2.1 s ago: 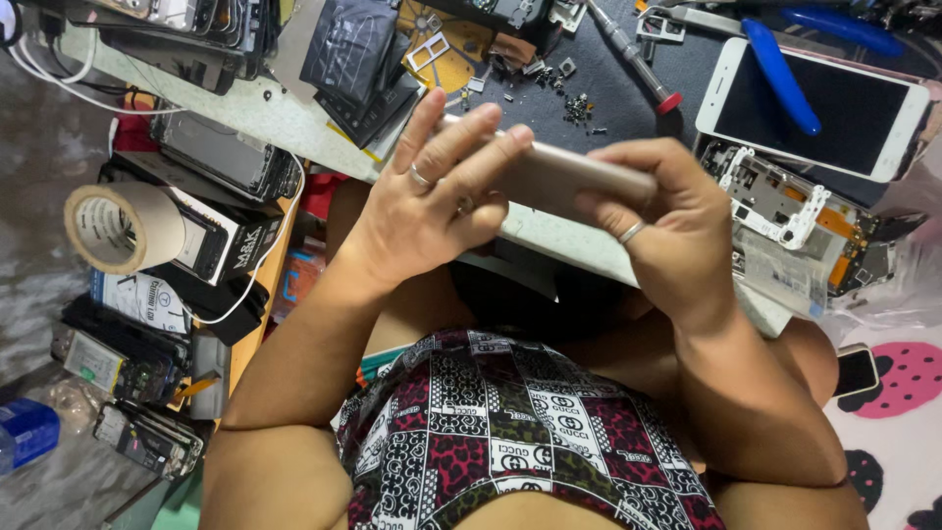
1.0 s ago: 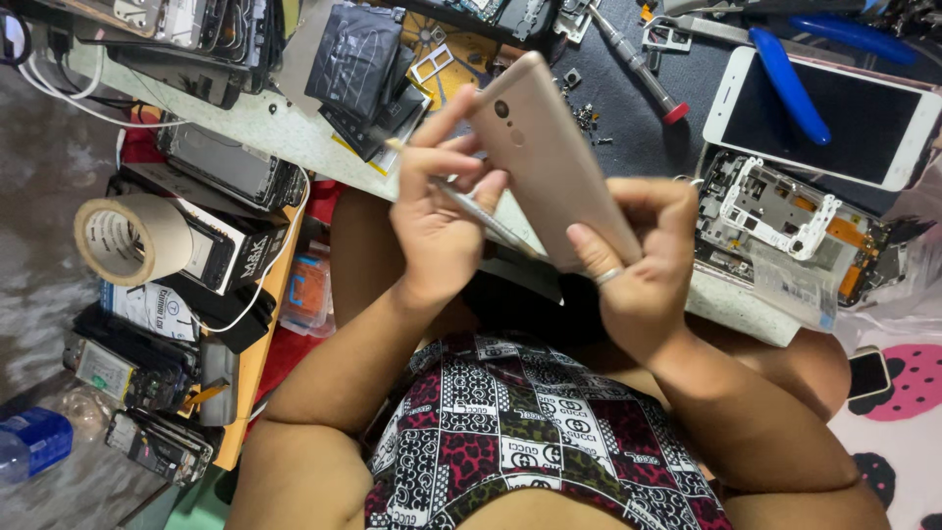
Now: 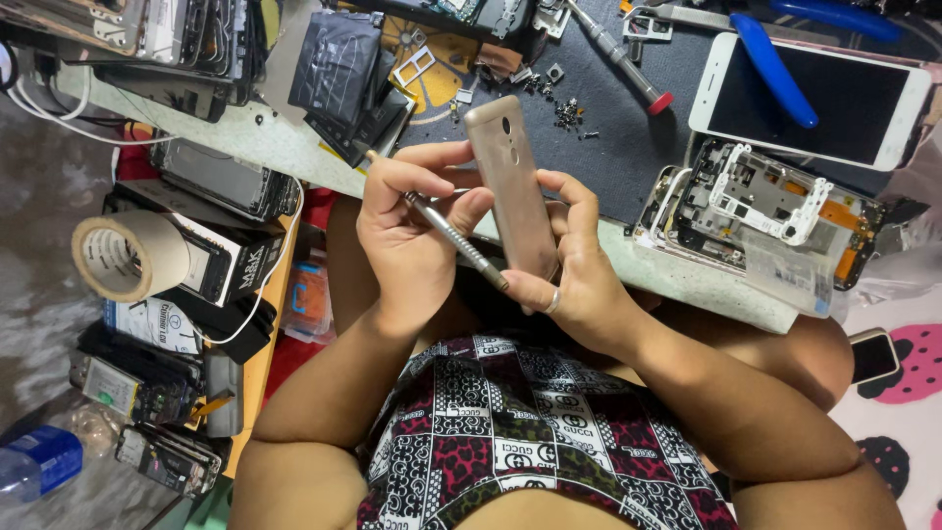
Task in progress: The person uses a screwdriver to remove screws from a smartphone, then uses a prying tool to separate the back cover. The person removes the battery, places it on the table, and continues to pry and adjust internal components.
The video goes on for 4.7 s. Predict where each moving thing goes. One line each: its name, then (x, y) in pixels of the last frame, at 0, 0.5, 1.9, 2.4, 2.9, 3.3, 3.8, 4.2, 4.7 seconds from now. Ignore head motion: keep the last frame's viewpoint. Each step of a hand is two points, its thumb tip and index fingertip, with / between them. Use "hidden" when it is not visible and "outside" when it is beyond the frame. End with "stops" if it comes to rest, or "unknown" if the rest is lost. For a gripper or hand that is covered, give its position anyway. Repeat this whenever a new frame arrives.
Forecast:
gold smartphone: (512, 194) (541, 185) (548, 163) (546, 160) (552, 159) (549, 162) (541, 157) (549, 164) (539, 172)
silver metal prying knife: (439, 222) (479, 206) (460, 192) (477, 204) (484, 201) (464, 161) (438, 142) (455, 152) (438, 160)
left hand: (486, 199)/(444, 183) (521, 183)/(491, 168) (506, 169)/(473, 157) (527, 182)/(493, 170) (534, 185)/(503, 176) (501, 130)/(471, 122) (465, 100)/(440, 99) (491, 113)/(463, 112) (479, 126)/(452, 126)
right hand: (504, 281)/(544, 177) (549, 249)/(545, 167) (584, 180)/(551, 153) (590, 176)/(548, 161) (588, 172)/(547, 155) (573, 181)/(546, 148) (563, 186)/(560, 134) (502, 239)/(572, 121) (498, 246)/(573, 128)

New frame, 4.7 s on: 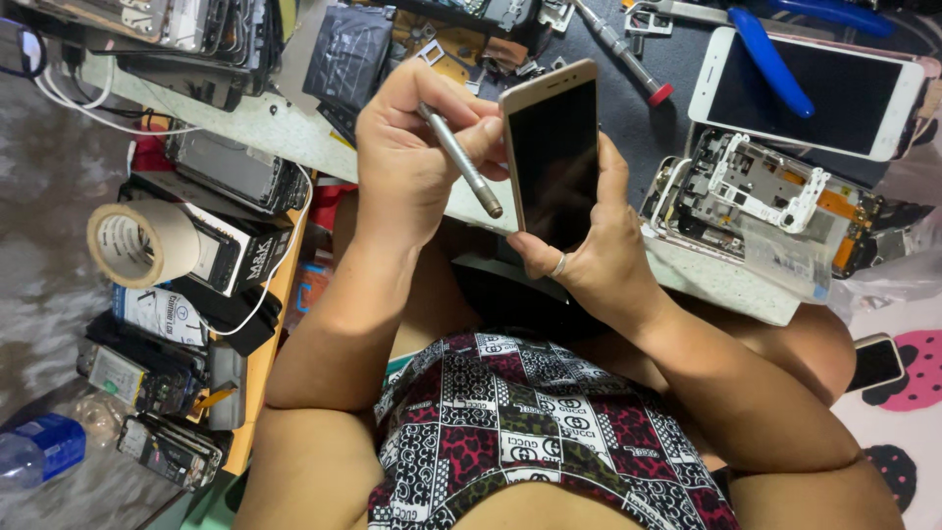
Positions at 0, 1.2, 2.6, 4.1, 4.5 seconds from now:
gold smartphone: (553, 165) (586, 147) (563, 148) (561, 152) (567, 144)
silver metal prying knife: (453, 152) (477, 205) (365, 173) (468, 172) (509, 204)
left hand: (495, 118)/(468, 117) (506, 193)/(496, 190) (467, 138)/(447, 114) (559, 174)/(542, 156) (597, 196)/(579, 175)
right hand: (510, 240)/(588, 123) (558, 219)/(624, 142) (600, 157)/(629, 137) (617, 167)/(625, 156) (621, 162)/(628, 151)

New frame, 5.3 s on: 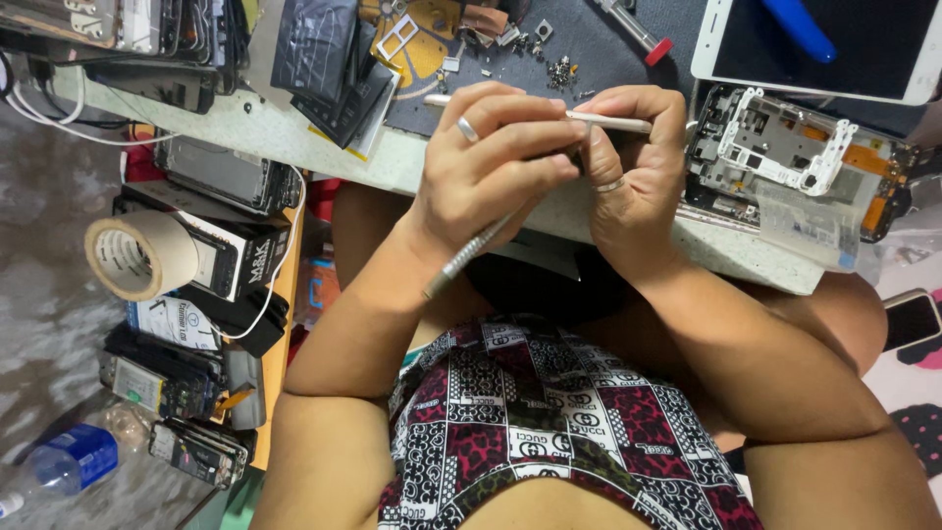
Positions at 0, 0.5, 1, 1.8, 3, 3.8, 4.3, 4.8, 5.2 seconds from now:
silver metal prying knife: (489, 233) (462, 208) (470, 198) (490, 234) (437, 181) (473, 241) (436, 178) (358, 168) (372, 202)
left hand: (564, 172)/(563, 164) (562, 176)/(532, 162) (569, 168)/(544, 154) (562, 171)/(561, 166) (545, 151)/(518, 139) (549, 158)/(547, 159) (539, 150)/(512, 143) (466, 137)/(438, 132) (470, 153)/(441, 152)

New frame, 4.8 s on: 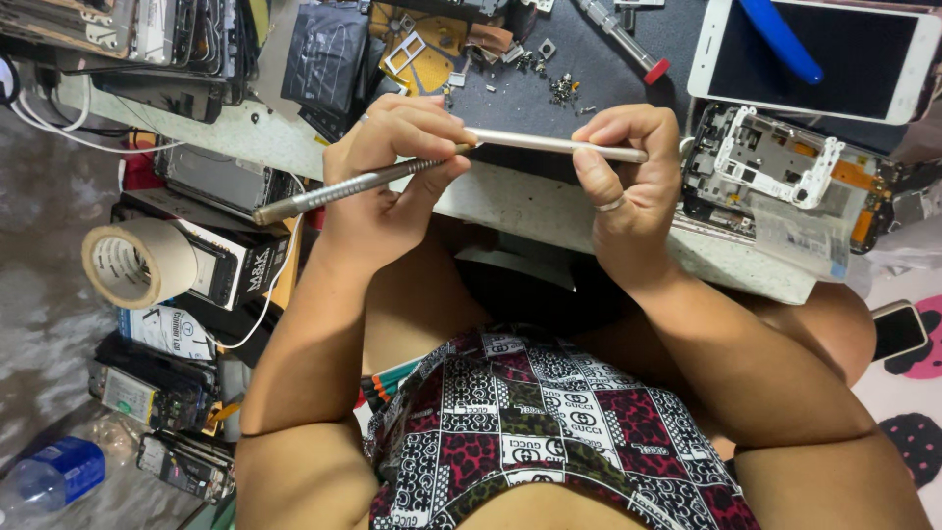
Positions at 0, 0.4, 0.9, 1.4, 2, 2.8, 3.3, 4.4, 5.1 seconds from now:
gold smartphone: (536, 143) (533, 142) (537, 143) (538, 150) (545, 151) (547, 151) (552, 152) (557, 151) (559, 147)
silver metal prying knife: (365, 181) (378, 214) (417, 250) (300, 175) (315, 172) (312, 169) (329, 137) (349, 83) (412, 265)
left hand: (470, 153)/(444, 148) (473, 169)/(446, 167) (471, 172)/(472, 183) (401, 161)/(370, 147) (417, 161)/(386, 151) (421, 161)/(392, 150) (435, 151)/(411, 141) (442, 142)/(411, 125) (459, 183)/(441, 186)
right hand: (582, 152)/(608, 147) (583, 154)/(608, 150) (585, 151)/(613, 150) (583, 155)/(611, 151) (587, 157)/(614, 153) (587, 158)/(617, 155) (589, 155)/(619, 152) (595, 157)/(627, 147) (602, 149)/(631, 142)

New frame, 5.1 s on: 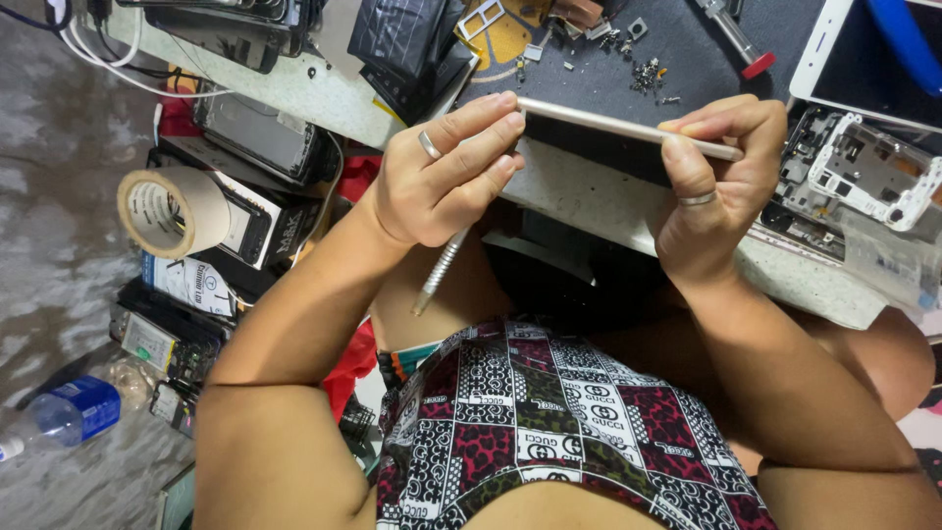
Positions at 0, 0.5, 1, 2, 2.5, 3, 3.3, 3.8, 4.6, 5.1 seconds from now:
gold smartphone: (629, 130) (632, 131) (634, 132) (629, 132) (629, 122) (616, 121) (575, 160) (578, 145) (634, 115) (647, 115)
silver metal prying knife: (458, 238) (399, 85) (448, 231) (414, 121) (472, 235) (410, 218) (449, 256) (396, 157) (510, 137) (417, 145)
left hand: (517, 157)/(501, 159) (519, 118)/(487, 98) (501, 162)/(505, 148) (520, 137)/(495, 120) (513, 145)/(505, 155) (484, 153)/(440, 146) (525, 204)/(477, 183) (457, 74)/(409, 72) (584, 66)/(544, 53) (505, 88)/(480, 81)
right hand: (678, 137)/(709, 133) (680, 140)/(714, 134) (678, 139)/(712, 136) (670, 138)/(704, 137) (670, 129)/(701, 134) (648, 138)/(695, 137) (645, 166)/(655, 148) (592, 200)/(659, 126) (620, 124)/(632, 115) (625, 129)/(624, 98)

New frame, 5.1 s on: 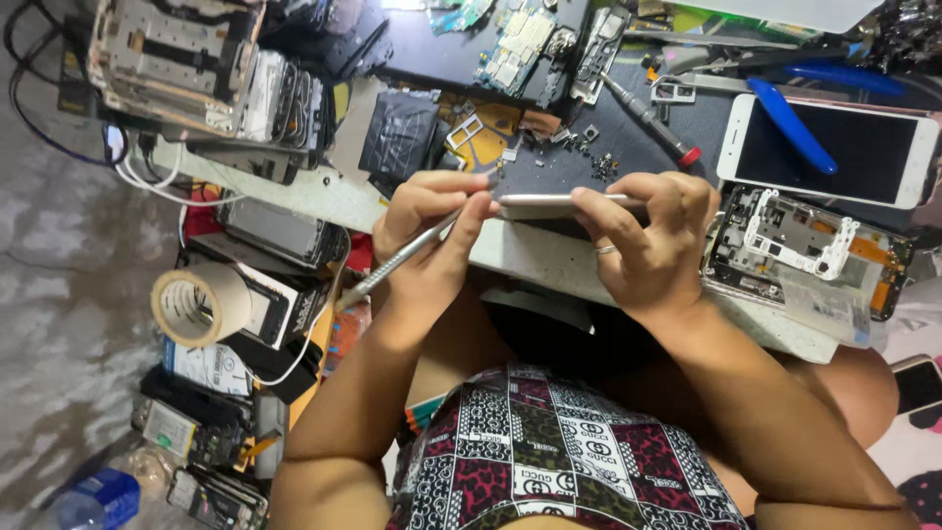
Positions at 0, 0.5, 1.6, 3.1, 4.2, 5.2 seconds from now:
gold smartphone: (601, 206) (615, 206) (619, 199) (619, 209) stops
silver metal prying knife: (415, 247) (391, 242) (417, 201) (439, 201) (438, 175) (503, 145)
left hand: (481, 199)/(461, 196) (472, 210)/(450, 196) (498, 208)/(471, 180) (515, 210)/(494, 192) (522, 202)/(497, 186) (549, 209)/(532, 178)
right hand: (586, 216)/(578, 196) (598, 210)/(570, 198) (570, 206)/(579, 190) (575, 208)/(589, 205) (585, 210)/(583, 211) (604, 222)/(583, 224)

